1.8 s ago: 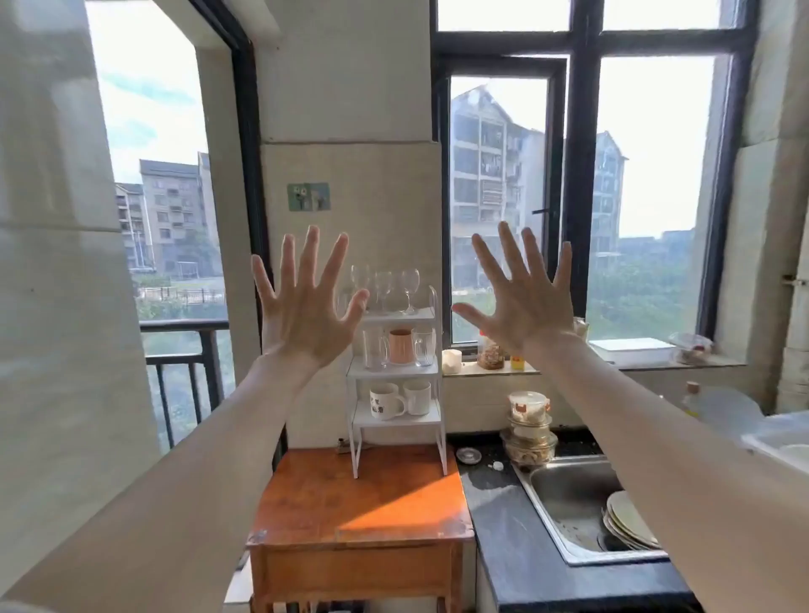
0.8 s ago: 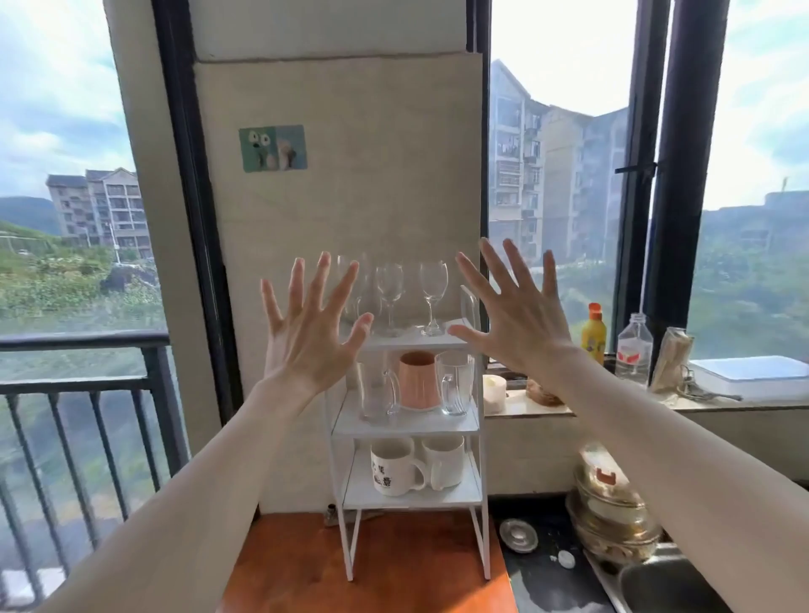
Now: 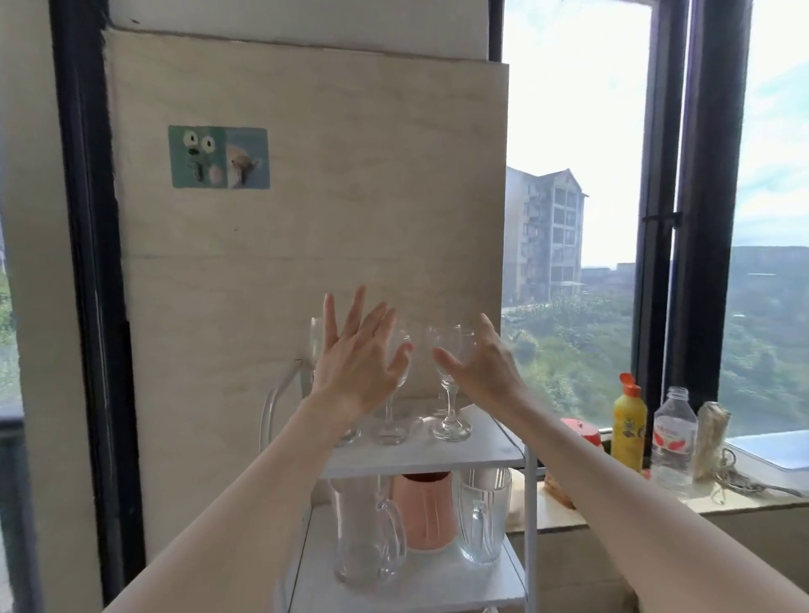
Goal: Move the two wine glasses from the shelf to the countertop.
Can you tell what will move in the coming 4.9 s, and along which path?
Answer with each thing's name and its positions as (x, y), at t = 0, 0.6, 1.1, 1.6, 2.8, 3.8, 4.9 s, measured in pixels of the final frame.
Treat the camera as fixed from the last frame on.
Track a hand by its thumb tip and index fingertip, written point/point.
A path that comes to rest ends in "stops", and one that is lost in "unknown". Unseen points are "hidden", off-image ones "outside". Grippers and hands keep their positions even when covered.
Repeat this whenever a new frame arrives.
small wine glass: (393, 386) (408, 390) (516, 363) hidden hidden hidden hidden
small wine glass: (450, 377) (452, 379) (622, 343) hidden hidden hidden hidden
left hand: (411, 336)/(392, 296) (432, 346)/(417, 330) (520, 301)/(511, 282) unknown
right hand: (431, 350)/(472, 315) (432, 352)/(467, 332) (611, 299)/(621, 285) unknown

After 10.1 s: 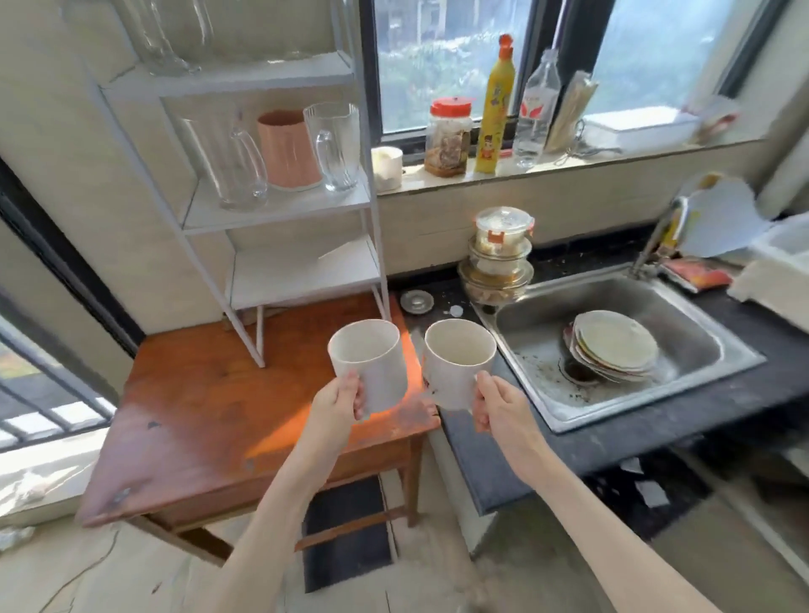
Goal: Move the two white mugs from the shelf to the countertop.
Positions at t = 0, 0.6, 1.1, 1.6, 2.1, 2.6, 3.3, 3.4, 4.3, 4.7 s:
white mug with dark print: (368, 363) outside outside outside outside outside outside outside outside outside
white mug with colorful print: (458, 361) outside outside hidden hidden outside outside outside hidden hidden
left hand: (354, 365)/(365, 394) outside outside outside outside outside outside outside outside unknown
right hand: (478, 374)/(482, 404) outside unknown

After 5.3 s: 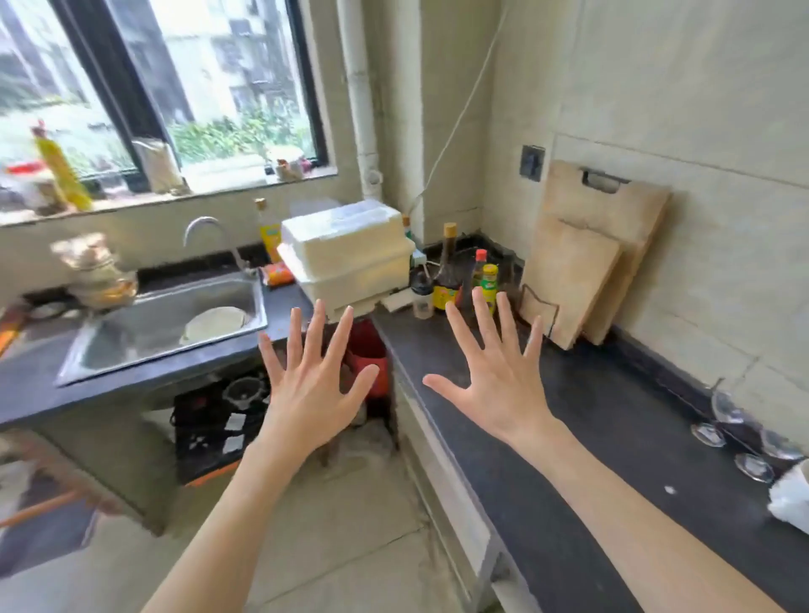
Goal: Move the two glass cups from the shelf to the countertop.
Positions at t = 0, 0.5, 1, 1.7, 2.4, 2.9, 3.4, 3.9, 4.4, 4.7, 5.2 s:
tall clear glass mug: hidden hidden outside outside outside outside outside outside outside outside (139, 404)
ribbed glass cup: hidden hidden outside outside outside outside outside outside outside outside (147, 506)
left hand: (374, 366)/(347, 304) outside outside outside outside outside outside outside outside outside (142, 374)/(123, 394)
right hand: (426, 371)/(455, 296) outside outside outside outside outside outside outside outside outside (130, 528)/(68, 573)

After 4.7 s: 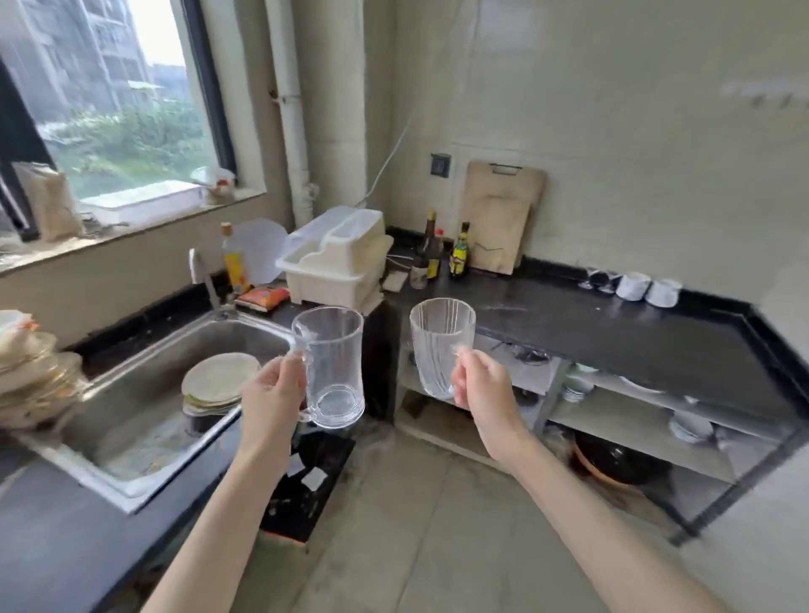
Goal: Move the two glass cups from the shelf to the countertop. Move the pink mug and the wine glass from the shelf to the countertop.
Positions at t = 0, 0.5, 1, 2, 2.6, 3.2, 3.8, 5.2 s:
tall clear glass mug: (331, 367) (542, 301) (588, 271) (591, 271) (593, 271) (595, 271) (595, 271) hidden
ribbed glass cup: (442, 348) (614, 320) (650, 283) (627, 273) (617, 274) (617, 272) hidden hidden
left hand: (295, 348)/(298, 383) (524, 289)/(525, 303) (577, 260)/(578, 272) (586, 270)/(592, 277) (587, 273)/(593, 280) (590, 270)/(587, 274) (609, 229)/(597, 213) (311, 479)/(228, 456)
right hand: (457, 348)/(468, 377) (634, 318)/(644, 337) (667, 285)/(661, 292) (631, 281)/(627, 283) (620, 284)/(614, 286) (621, 280)/(618, 283) (618, 227)/(622, 211) (324, 445)/(265, 350)

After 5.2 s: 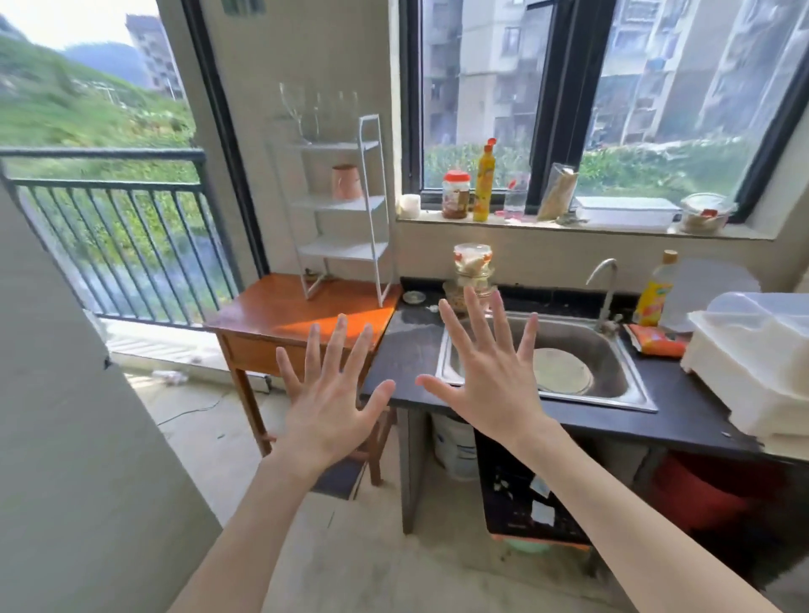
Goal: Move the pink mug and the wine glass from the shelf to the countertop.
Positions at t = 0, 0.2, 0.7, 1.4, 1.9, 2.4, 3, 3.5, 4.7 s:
pink mug: (346, 182) (346, 182) (346, 182) (346, 182) (342, 186) (340, 185) (332, 190) (348, 205) outside
large wine glass: (295, 110) (295, 110) (295, 110) (295, 110) (295, 110) (295, 113) (272, 114) (293, 160) outside
left hand: (392, 378)/(368, 318) (348, 323)/(325, 277) (293, 245)/(275, 216) (273, 169)/(265, 151) (282, 130)/(274, 119) (300, 104)/(286, 104) (278, 101)/(273, 100) (294, 148)/(304, 145) outside
right hand: (418, 375)/(441, 296) (370, 319)/(389, 256) (322, 239)/(335, 201) (317, 187)/(331, 178) (338, 179)/(336, 188) (337, 180)/(338, 184) (333, 182)/(328, 189) (350, 201)/(340, 208) outside

